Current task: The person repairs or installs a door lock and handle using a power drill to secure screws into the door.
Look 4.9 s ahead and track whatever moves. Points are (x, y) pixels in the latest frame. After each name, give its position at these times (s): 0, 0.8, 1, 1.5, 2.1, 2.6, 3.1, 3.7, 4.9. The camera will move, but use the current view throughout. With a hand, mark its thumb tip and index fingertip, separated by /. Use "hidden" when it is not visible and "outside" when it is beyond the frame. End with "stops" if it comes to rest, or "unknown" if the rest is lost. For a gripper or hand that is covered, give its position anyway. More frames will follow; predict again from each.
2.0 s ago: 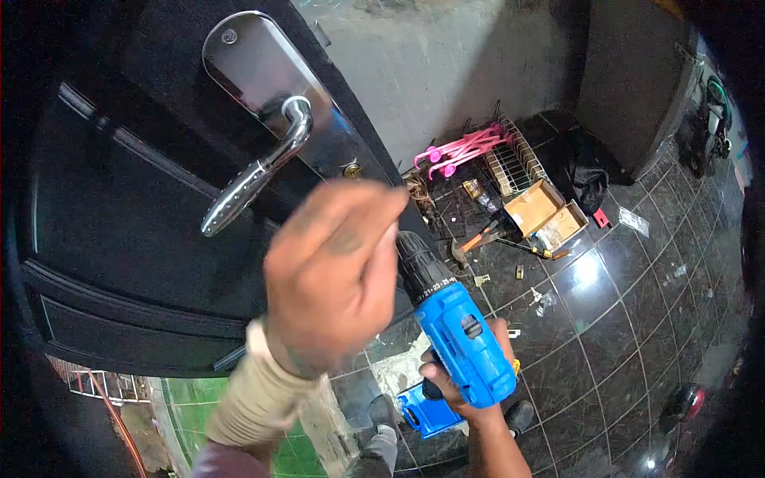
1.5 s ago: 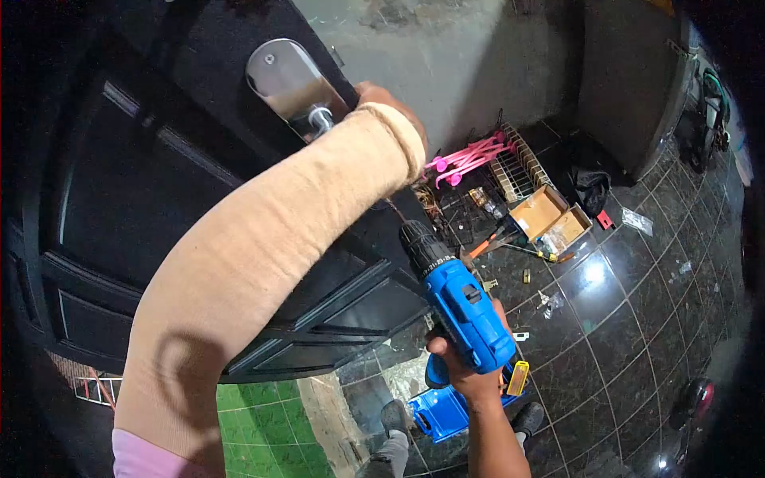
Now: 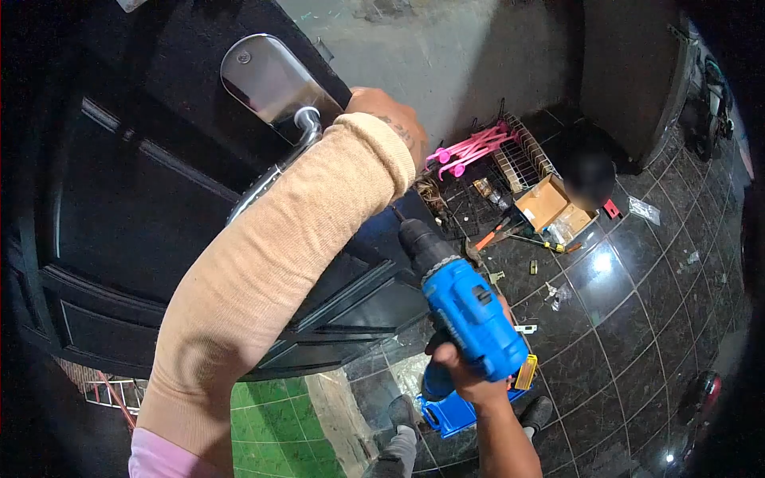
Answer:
blue cordless drill: (469, 313) (477, 332) (474, 338) (478, 351) (522, 384) (605, 393) (638, 348) (448, 150) (507, 266)
black and brown door with chrome handles: (203, 203) (203, 204) (201, 203) (201, 210) (185, 224) (185, 224) (185, 224) (227, 226) (259, 336)
small metal screw: hidden hidden hidden hidden hidden hidden (380, 201) (387, 231) hidden
left hand: (380, 178)/(378, 155) (387, 193)/(382, 163) (387, 192)/(382, 162) (396, 191)/(389, 169) (419, 197)/(434, 169) (396, 207)/(392, 216) (385, 201)/(381, 209) (389, 240)/(382, 234) (474, 336)/(468, 322)
right hand: (418, 353)/(452, 315) (458, 338)/(441, 313) (452, 340)/(442, 316) (454, 357)/(445, 333) (502, 396)/(490, 370) (593, 402)/(582, 399) (629, 358)/(611, 356) (454, 143)/(419, 163) (498, 272)/(466, 271)

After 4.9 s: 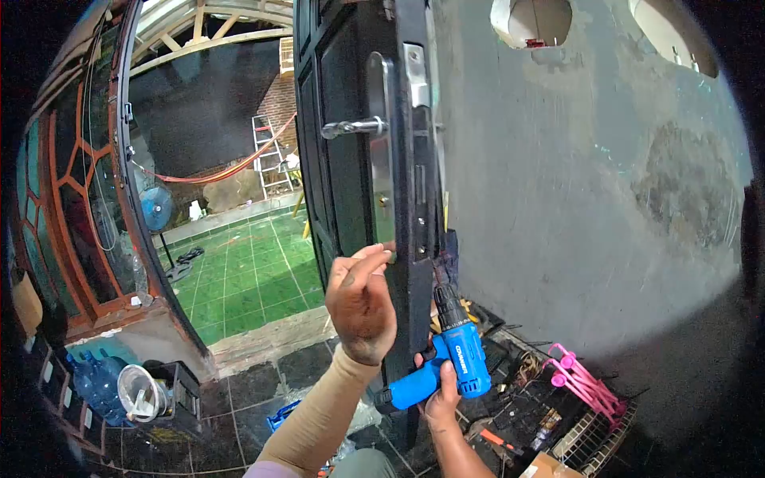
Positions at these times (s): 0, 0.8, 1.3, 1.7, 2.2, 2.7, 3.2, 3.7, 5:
blue cordless drill: (454, 356) (348, 401) (306, 402) (368, 429) (405, 425) (421, 422) (407, 404) hidden hidden
black and brown door with chrome handles: (359, 179) (280, 245) (240, 217) (228, 230) (223, 233) (260, 298) (212, 266) (194, 240) (194, 224)
left hand: (376, 269)/(387, 257) (297, 267)/(251, 271) (218, 266)/(192, 275) (184, 261)/(167, 270) (173, 259)/(165, 264) (135, 259)/(145, 258) (138, 257)/(137, 279) (138, 259)/(133, 257) (190, 313)/(167, 291)
right hand: (448, 360)/(444, 340) (348, 405)/(334, 385) (302, 410)/(292, 390) (363, 425)/(354, 418) (413, 395)/(406, 397) (420, 420)/(416, 425) (379, 401)/(381, 402) (312, 373)/(314, 369) (186, 303)/(188, 305)

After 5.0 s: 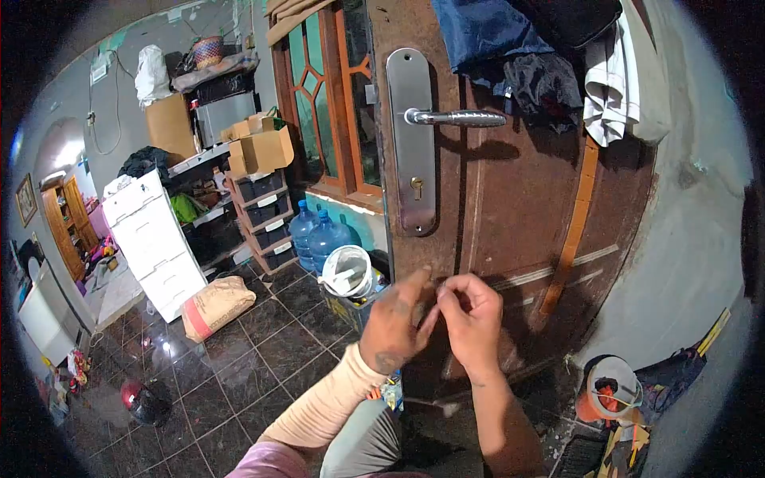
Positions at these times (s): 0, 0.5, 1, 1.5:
small metal screw: (438, 293) (415, 236) (415, 231) (412, 225)
left hand: (436, 308)/(424, 272) (408, 187)/(389, 156) (406, 185)/(404, 173) (409, 185)/(390, 153)
right hand: (440, 291)/(441, 293) (416, 243)/(422, 240) (408, 242)/(415, 239) (452, 215)/(455, 213)

